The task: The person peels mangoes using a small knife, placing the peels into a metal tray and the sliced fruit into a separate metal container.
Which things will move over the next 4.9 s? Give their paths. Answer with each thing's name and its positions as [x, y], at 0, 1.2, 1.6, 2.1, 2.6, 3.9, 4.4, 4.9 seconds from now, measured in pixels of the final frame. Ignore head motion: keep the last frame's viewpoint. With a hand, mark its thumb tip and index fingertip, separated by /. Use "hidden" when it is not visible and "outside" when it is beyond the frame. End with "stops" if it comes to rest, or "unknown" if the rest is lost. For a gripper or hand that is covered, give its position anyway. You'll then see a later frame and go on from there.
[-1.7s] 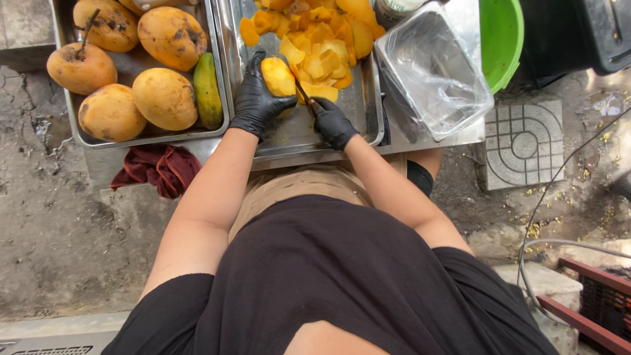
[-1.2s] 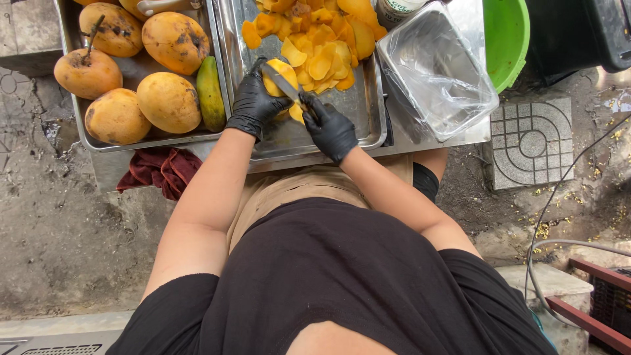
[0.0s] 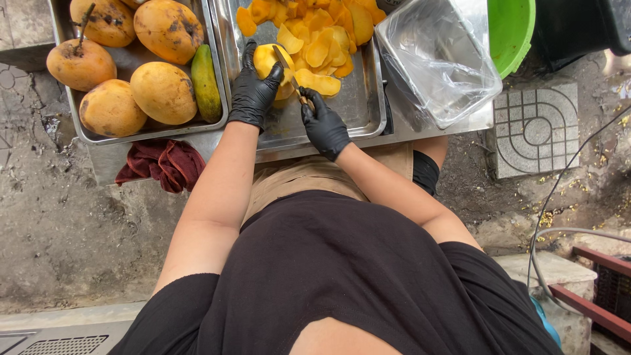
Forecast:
peeled yellow mango: [270, 63] [266, 58] [267, 52] [262, 47] [253, 70] [277, 64] stops
small wooden-handled knife: [295, 84] [307, 73] [309, 70] [289, 71] [297, 74] [300, 76] [303, 80] [298, 73]
left hand: [281, 69]/[250, 40] [268, 67]/[259, 26] [281, 66]/[255, 20] [273, 39]/[237, 19] [259, 58]/[238, 54] [293, 85]/[272, 39] stops
right hand: [303, 106]/[305, 90] [316, 81]/[309, 90] [315, 85]/[313, 74] [292, 85]/[293, 72] [308, 90]/[303, 71] [308, 94]/[308, 80] [310, 91]/[303, 95] [303, 88]/[296, 76]

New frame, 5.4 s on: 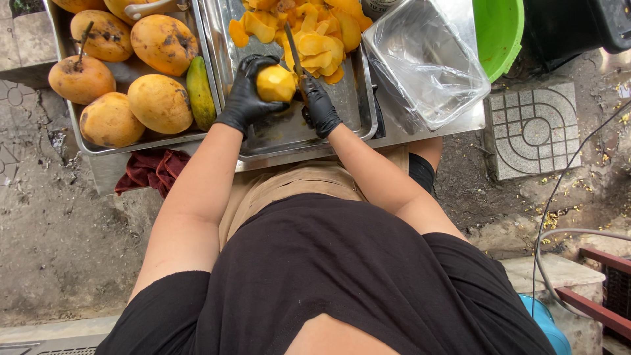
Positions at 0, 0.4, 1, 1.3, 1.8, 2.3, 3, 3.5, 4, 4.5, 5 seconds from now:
peeled yellow mango: [275, 84] [281, 87] [277, 81] [275, 80] [280, 83] [284, 80] [280, 83] [278, 85] [281, 67] [274, 81] [275, 85]
small wooden-handled knife: [298, 69] [311, 62] [288, 101] [296, 96] [283, 80] [293, 67] [318, 76] [311, 75] [341, 75] [303, 84] [282, 79]
left hand: [285, 105]/[272, 62] [283, 120]/[269, 62] [293, 81]/[283, 51] [281, 76]/[284, 54] [300, 104]/[281, 55] [301, 106]/[281, 58] [294, 107]/[282, 55] [297, 100]/[259, 48] [311, 80]/[261, 40] [292, 96]/[263, 51] [289, 100]/[265, 62]
right hand: [306, 80]/[301, 74] [302, 86]/[307, 74] [317, 117]/[304, 98] [313, 110]/[297, 90] [311, 98]/[297, 78] [317, 86]/[309, 70] [324, 81]/[328, 87] [324, 82]/[315, 94] [338, 85]/[333, 69] [325, 108]/[317, 84] [297, 94]/[293, 83]

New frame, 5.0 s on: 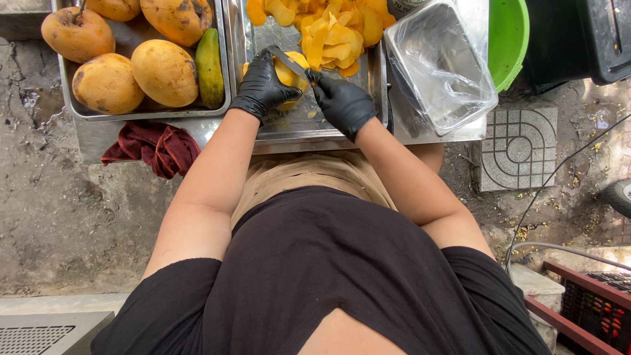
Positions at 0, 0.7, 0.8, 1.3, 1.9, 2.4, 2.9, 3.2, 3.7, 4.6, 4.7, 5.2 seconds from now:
peeled yellow mango: [291, 75] [294, 76] [295, 74] [271, 70] [271, 70] [277, 79] [295, 81] [294, 64] [288, 62] [297, 116] [295, 119] [291, 104]
small wooden-handled knife: [299, 70] [302, 62] [314, 70] [344, 79] [346, 84] [332, 64] [331, 53] [353, 57] [368, 2] [328, 107] [321, 108] [328, 50]
left hand: [300, 92]/[279, 50] [301, 99]/[279, 52] [299, 98]/[280, 51] [332, 102]/[332, 51] [292, 7]/[297, 1] [290, 83]/[275, 53] [268, 56]/[297, 48] [242, 54]/[305, 42] [237, 54]/[297, 38] [281, 120]/[304, 70] [275, 125]/[303, 72] [271, 100]/[293, 78]
right hand: [312, 87]/[309, 76] [315, 76]/[312, 68] [317, 73]/[313, 67] [342, 92]/[353, 60] [355, 100]/[357, 84] [342, 77]/[338, 81] [339, 74]/[327, 70] [353, 88]/[356, 66] [336, 16]/outside [344, 124]/[336, 80] [343, 128]/[332, 83] [331, 58]/[318, 38]

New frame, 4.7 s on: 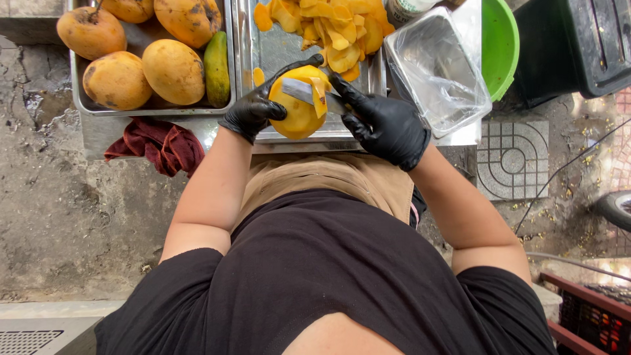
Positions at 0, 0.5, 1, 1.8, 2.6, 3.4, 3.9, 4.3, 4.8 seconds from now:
peeled yellow mango: [298, 102] [293, 96] [262, 31] [295, 5] [348, 50] [347, 54] [342, 55] [345, 56] [313, 64]
small wooden-handled knife: [322, 97] [329, 49] outside [357, 64] [368, 96] [367, 94] [350, 89] [355, 91] [327, 75]
left hand: [278, 114]/[306, 67] [274, 96]/[296, 77] [224, 23]/[274, 4] [250, 20]/outside [302, 17]/[351, 4] [305, 22]/[353, 9] [300, 19]/[346, 7] [302, 16]/[348, 6] [313, 62]/[303, 49]
right hand: [342, 117]/[332, 72] [332, 56]/[321, 39] [359, 16]/outside [358, 90]/[364, 53] [388, 115]/[396, 93] [385, 112]/[391, 98] [371, 103]/[384, 97] [371, 98]/[384, 94] [333, 89]/[329, 101]

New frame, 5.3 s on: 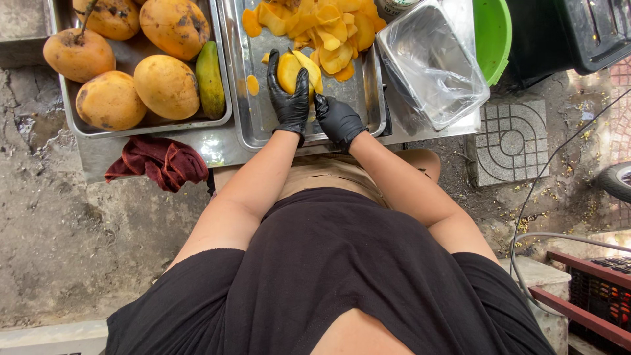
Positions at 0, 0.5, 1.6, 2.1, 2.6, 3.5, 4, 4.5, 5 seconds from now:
peeled yellow mango: [297, 73] [299, 71] [297, 51] [292, 53] [289, 51] [291, 54] [303, 71] [304, 53] [299, 49]
small wooden-handled knife: [313, 90] [316, 89] [311, 76] [307, 81] [303, 82] [308, 82] [320, 68] [324, 71] [313, 75]
left hand: [304, 73]/[277, 53] [306, 72]/[278, 52] [300, 54]/[287, 30] [294, 50]/[278, 28] [285, 42]/[269, 26] [289, 48]/[282, 44] [301, 94]/[305, 45] [309, 83]/[298, 26] [311, 67]/[287, 23]
right hand: [316, 96]/[321, 105] [321, 98]/[329, 106] [315, 96]/[322, 94] [310, 102]/[318, 96] [305, 102]/[313, 93] [311, 101]/[319, 96] [319, 70]/[331, 92] [328, 86]/[335, 90] [314, 81]/[321, 76]

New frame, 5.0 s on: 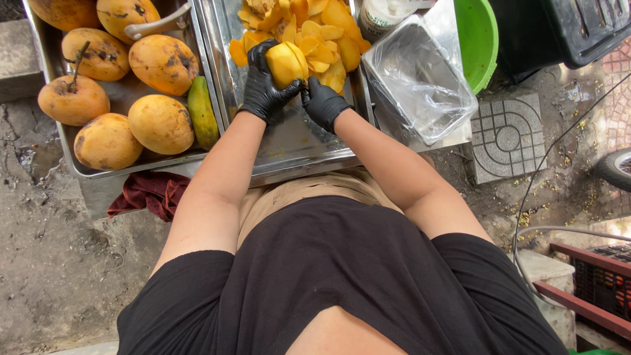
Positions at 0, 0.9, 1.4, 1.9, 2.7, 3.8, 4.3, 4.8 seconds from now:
peeled yellow mango: [287, 65] [281, 67] [280, 66] [274, 72] [277, 82] [285, 64] [316, 53] [301, 76]
small wooden-handled knife: [304, 88] [302, 90] [298, 89] [297, 90] [315, 97] [350, 78] [366, 36] [332, 45]
left hand: [300, 81]/[273, 42] [293, 65]/[265, 49] [289, 65]/[263, 51] [285, 69]/[263, 53] [268, 113]/[290, 55] [277, 58]/[283, 44] [304, 59]/[296, 17] [280, 56]/[289, 40]
right hand: [305, 94]/[312, 88] [303, 100]/[312, 96] [299, 98]/[306, 92] [297, 97]/[303, 91] [320, 110]/[321, 121] [358, 89]/[340, 99] [331, 84]/[343, 50] [318, 87]/[323, 49]

